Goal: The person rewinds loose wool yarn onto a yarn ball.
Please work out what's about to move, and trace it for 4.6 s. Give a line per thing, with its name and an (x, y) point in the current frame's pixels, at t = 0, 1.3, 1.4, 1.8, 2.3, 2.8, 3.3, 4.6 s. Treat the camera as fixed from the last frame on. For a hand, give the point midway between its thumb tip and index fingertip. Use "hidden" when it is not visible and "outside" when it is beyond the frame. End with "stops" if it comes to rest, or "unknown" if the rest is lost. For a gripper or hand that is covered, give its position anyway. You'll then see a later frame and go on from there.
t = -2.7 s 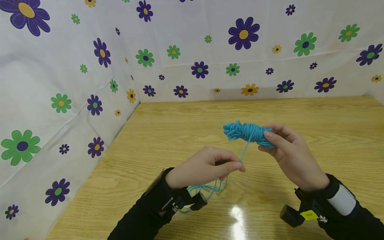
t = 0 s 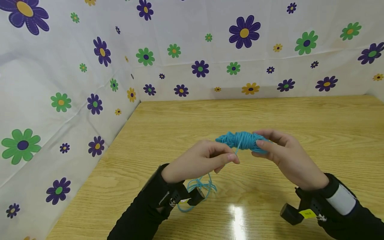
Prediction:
blue yarn ball: (243, 141) (251, 140) (252, 142) (249, 156) (241, 165) (242, 155) (243, 138) (262, 168)
left hand: (228, 157) (227, 155) (222, 153) (216, 142) (216, 143) (223, 152) (228, 155) (223, 151)
right hand: (245, 137) (255, 133) (254, 134) (251, 143) (241, 153) (240, 148) (246, 135) (258, 147)

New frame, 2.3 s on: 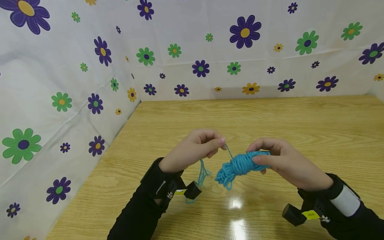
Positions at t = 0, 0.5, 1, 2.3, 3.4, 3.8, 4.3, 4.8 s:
blue yarn ball: (242, 165) (242, 155) (243, 138) (263, 168) (243, 160) (243, 144) (249, 132) (257, 140)
left hand: (217, 143) (223, 152) (229, 155) (224, 151) (225, 152) (230, 158) (236, 163) (234, 163)
right hand: (242, 153) (241, 148) (247, 135) (259, 147) (241, 150) (242, 141) (252, 132) (258, 136)

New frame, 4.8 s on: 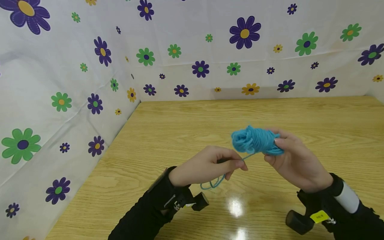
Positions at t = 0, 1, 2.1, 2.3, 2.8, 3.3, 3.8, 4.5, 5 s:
blue yarn ball: (257, 141) (252, 184) (247, 148) (247, 141) (255, 129) (268, 143) (266, 171) (242, 171) (244, 149)
left hand: (234, 163) (226, 161) (231, 163) (234, 165) (236, 168) (233, 165) (227, 159) (224, 155) (228, 156)
right hand: (258, 136) (246, 168) (243, 142) (246, 136) (259, 128) (268, 134) (259, 151) (239, 159) (240, 145)

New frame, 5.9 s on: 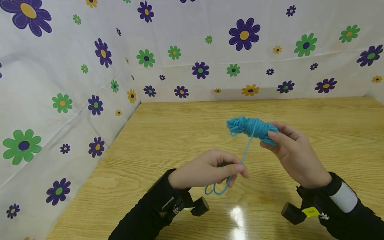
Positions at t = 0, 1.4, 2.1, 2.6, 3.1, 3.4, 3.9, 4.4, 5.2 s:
blue yarn ball: (253, 129) (256, 168) (242, 175) (244, 159) (246, 141) (249, 134) (256, 127) (264, 132) (256, 165)
left hand: (235, 168) (223, 152) (223, 154) (225, 156) (230, 162) (234, 168) (237, 177) (232, 168) (224, 151)
right hand: (257, 129) (254, 152) (240, 163) (239, 152) (245, 137) (253, 132) (259, 127) (268, 129) (255, 149)

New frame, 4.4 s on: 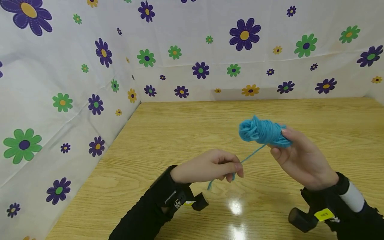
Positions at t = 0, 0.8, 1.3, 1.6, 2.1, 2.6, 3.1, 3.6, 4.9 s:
blue yarn ball: (264, 132) (257, 165) (246, 171) (242, 164) (244, 146) (248, 134) (258, 131) (258, 160) (243, 166)
left hand: (232, 168) (224, 151) (221, 149) (222, 151) (228, 157) (235, 165) (236, 166) (225, 155) (223, 156)
right hand: (268, 129) (255, 149) (245, 158) (242, 153) (243, 141) (253, 133) (259, 131) (256, 147) (241, 156)

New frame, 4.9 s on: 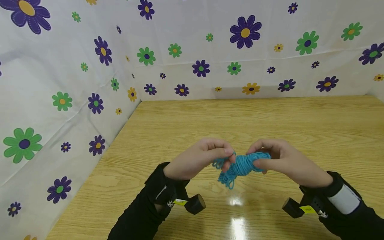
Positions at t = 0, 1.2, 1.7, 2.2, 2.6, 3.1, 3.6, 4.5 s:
blue yarn ball: (244, 165) (252, 136) (266, 151) (259, 173) (252, 175) (247, 164) (249, 149) (255, 135)
left hand: (224, 155) (240, 166) (233, 161) (225, 156) (224, 156) (224, 157) (228, 163) (237, 173)
right hand: (241, 155) (255, 134) (263, 138) (257, 155) (249, 160) (245, 152) (246, 142) (257, 131)

